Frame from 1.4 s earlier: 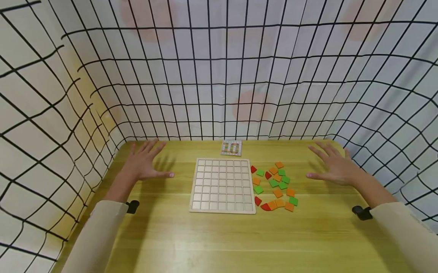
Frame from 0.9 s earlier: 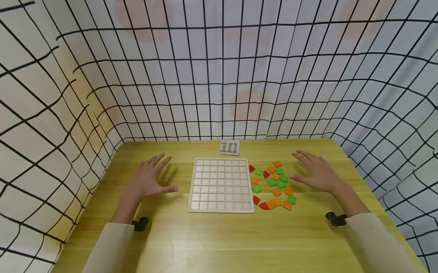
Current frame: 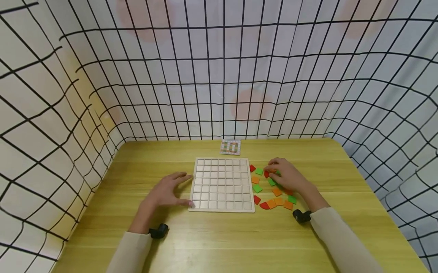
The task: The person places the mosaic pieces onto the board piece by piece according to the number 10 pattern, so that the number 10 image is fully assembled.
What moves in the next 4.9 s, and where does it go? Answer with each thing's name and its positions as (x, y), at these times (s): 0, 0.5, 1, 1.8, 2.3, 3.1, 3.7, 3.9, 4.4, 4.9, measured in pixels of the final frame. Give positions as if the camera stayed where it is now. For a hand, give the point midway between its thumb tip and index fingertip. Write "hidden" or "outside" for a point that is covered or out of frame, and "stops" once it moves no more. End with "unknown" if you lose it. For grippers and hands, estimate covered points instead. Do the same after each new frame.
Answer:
red quarter-circle tile: (266, 174) (264, 173) (264, 174) (263, 174) (260, 171) (242, 165) (236, 167) stops
right hand: (269, 173) (267, 174) (267, 175) (263, 176) (261, 173) (243, 168) (237, 168) (237, 168) (237, 168) (242, 166)

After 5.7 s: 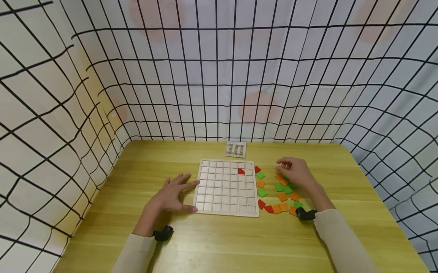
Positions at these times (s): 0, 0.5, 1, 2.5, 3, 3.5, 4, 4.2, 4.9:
orange square tile: (283, 168) (283, 168) (286, 166) (254, 168) (238, 168) (235, 171) stops
right hand: (279, 166) (287, 167) (289, 167) (257, 170) (241, 170) (237, 171) (238, 171) (241, 170) (262, 170)

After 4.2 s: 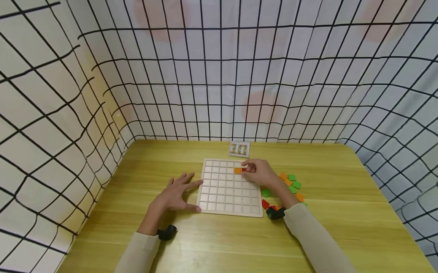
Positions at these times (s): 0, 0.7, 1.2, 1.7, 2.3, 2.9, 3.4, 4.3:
red quarter-circle tile: (261, 170) (261, 170) (262, 168) (267, 167) (267, 168) (257, 166) (237, 167) (230, 170)
right hand: (245, 169) (266, 170) (266, 168) (270, 166) (270, 167) (259, 167) (240, 167) (233, 170)

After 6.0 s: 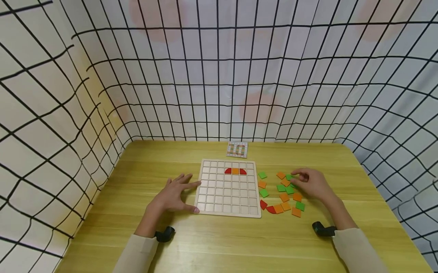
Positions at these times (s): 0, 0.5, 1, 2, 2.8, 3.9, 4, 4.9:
green square tile: hidden (297, 184) (297, 185) (278, 176) (247, 177) (243, 178) stops
right hand: (293, 178) (301, 183) (301, 186) (281, 177) (249, 177) (249, 176) (250, 176) (289, 175)

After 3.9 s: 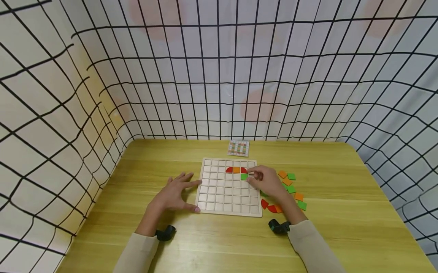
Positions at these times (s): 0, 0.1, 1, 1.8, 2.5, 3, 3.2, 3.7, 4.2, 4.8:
green square tile: (292, 177) (292, 177) (292, 176) (294, 177) (294, 179) (283, 171) (272, 169) (244, 172) (231, 175) (229, 176)
right hand: (250, 176) (252, 175) (291, 174) (296, 176) (297, 179) (285, 172) (274, 171) (247, 174) (234, 176) (232, 176)

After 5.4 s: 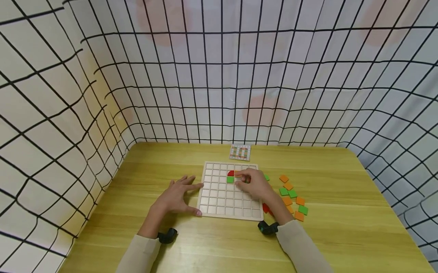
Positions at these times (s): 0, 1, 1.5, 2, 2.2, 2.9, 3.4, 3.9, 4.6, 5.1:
orange square tile: (288, 186) (290, 186) (291, 185) (295, 184) (297, 184) (299, 185) (294, 182) (279, 179) (251, 185) (247, 187)
right hand: (238, 179) (282, 181) (298, 184) (299, 184) (300, 185) (301, 186) (296, 183) (281, 181) (255, 186) (249, 188)

